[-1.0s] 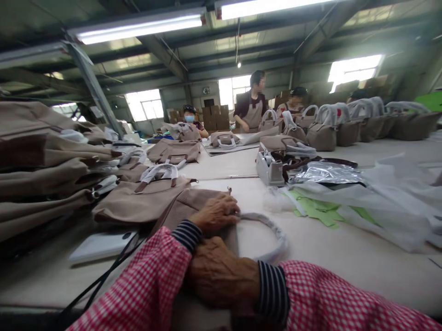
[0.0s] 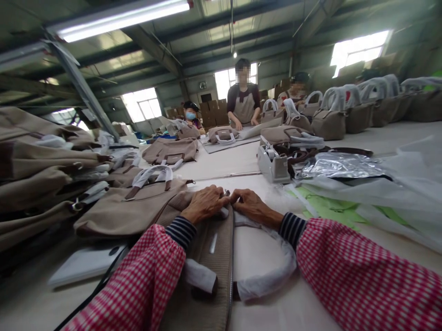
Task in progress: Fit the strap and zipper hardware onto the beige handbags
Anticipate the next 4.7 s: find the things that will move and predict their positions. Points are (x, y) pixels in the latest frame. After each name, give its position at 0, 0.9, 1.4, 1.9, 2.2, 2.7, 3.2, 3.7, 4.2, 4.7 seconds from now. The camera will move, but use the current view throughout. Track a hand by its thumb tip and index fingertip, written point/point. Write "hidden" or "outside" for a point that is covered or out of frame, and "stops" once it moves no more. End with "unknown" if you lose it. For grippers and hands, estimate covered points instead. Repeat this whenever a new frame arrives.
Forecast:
beige ribbed handbag with wrapped handles: (200, 259) (201, 267) (202, 266) (188, 270) (187, 276) (214, 288) (207, 295) (208, 295) (199, 292) (202, 292)
left hand: (229, 198)/(225, 200) (220, 189)/(217, 199) (221, 190)/(220, 191) (225, 227)/(231, 232) (218, 237)/(223, 245) (239, 263)/(258, 260) (223, 254)/(205, 266) (223, 250)/(227, 247) (217, 237)/(214, 240) (215, 233)/(212, 238)
right hand: (237, 205)/(232, 204) (235, 198)/(235, 205) (235, 256)/(234, 264) (239, 254)/(227, 251) (231, 248)/(231, 253) (263, 252)/(265, 263) (259, 258)/(265, 266) (259, 258)/(264, 266) (249, 239)/(253, 251) (228, 234)/(227, 234)

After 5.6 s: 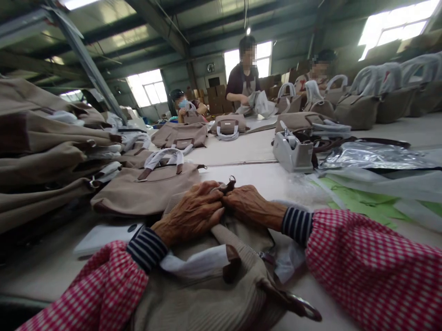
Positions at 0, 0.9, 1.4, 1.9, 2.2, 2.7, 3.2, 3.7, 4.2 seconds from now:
beige ribbed handbag with wrapped handles: (218, 267) (217, 259) (214, 257) (213, 245) (212, 243) (210, 235) (213, 243) (217, 253) (217, 251)
small green paper slip: hidden hidden hidden hidden hidden hidden (360, 200) (227, 185) (225, 202)
left hand: (223, 209)/(221, 214) (219, 202)/(217, 212) (229, 215)/(232, 209) (233, 213)/(230, 213) (230, 214)/(231, 218) (228, 214)/(226, 213) unknown
right hand: (224, 204)/(230, 209) (234, 209)/(233, 212) (233, 212)/(233, 213) (236, 216)/(234, 215) (261, 208)/(257, 205) (366, 215)/(371, 218) (373, 203)/(375, 215) (232, 187)/(234, 195) (229, 202)/(233, 210)

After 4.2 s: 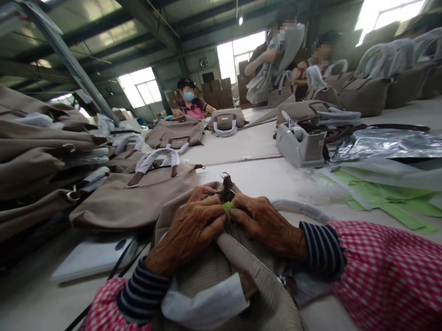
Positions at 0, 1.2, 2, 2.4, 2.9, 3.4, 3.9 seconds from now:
beige ribbed handbag with wrapped handles: (221, 271) (223, 273) (223, 272) (227, 276) (229, 282) (230, 277) (224, 277)
small green paper slip: (227, 208) (235, 206) (238, 206) (234, 216) hidden hidden hidden
left hand: (229, 214)/(227, 229) (228, 218)/(234, 222) (242, 220)/(235, 231) (236, 215)/(232, 223) (237, 215)/(229, 219) (238, 217)/(231, 220) (236, 214)/(230, 222)
right hand: (231, 208)/(237, 217) (233, 205)/(239, 213) (236, 206)/(239, 207) (235, 211)/(244, 218) unknown

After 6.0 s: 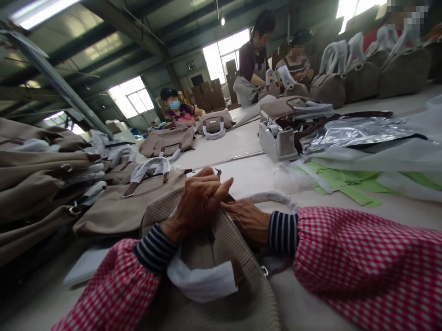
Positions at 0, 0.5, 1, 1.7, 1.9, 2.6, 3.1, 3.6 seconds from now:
beige ribbed handbag with wrapped handles: (211, 262) (207, 270) (206, 264) (215, 251) (210, 257) (213, 258) (216, 264) (210, 261)
left hand: (227, 184)/(212, 206) (212, 198)/(202, 219) (215, 201)/(212, 208) (212, 195)/(214, 199) (208, 207)/(220, 205) (209, 209)/(218, 209) (212, 210)/(215, 212) (210, 209)/(212, 211)

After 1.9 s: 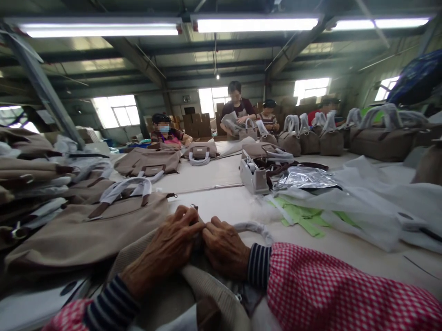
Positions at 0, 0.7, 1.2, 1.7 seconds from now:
beige ribbed handbag with wrapped handles: (185, 294) (187, 296) (190, 304) (184, 299)
left hand: (190, 234)/(202, 233) (190, 237)/(199, 238) (193, 237)/(196, 241) (192, 236)/(193, 239)
right hand: (203, 248)/(203, 243) (206, 238)/(202, 236) (261, 205)/(254, 201) (271, 208)/(275, 213)

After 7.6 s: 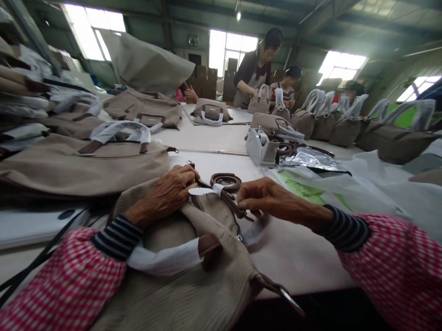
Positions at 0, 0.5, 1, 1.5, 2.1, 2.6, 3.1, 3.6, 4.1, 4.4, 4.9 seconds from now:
coiled brown leather strap: (225, 185) (225, 185) (225, 185) (225, 185) (224, 179) (224, 176) stops
left hand: (196, 185)/(201, 188) (191, 189)/(195, 192) (188, 190)/(195, 192) (191, 189)/(193, 192) (192, 183)/(196, 188) (194, 183)/(198, 189) (193, 183)/(196, 190) (193, 184)/(195, 191) (193, 184)/(192, 192) (195, 184)/(191, 192) (196, 185)/(195, 194)
right hand: (236, 207)/(241, 210) (231, 210)/(236, 216) (260, 214)/(268, 227) (256, 223)/(266, 235) (220, 200)/(221, 207) (208, 197)/(208, 203) (209, 197)/(209, 203) (209, 196)/(208, 202) (207, 196)/(206, 202) (208, 196)/(206, 202) (204, 192)/(200, 196)

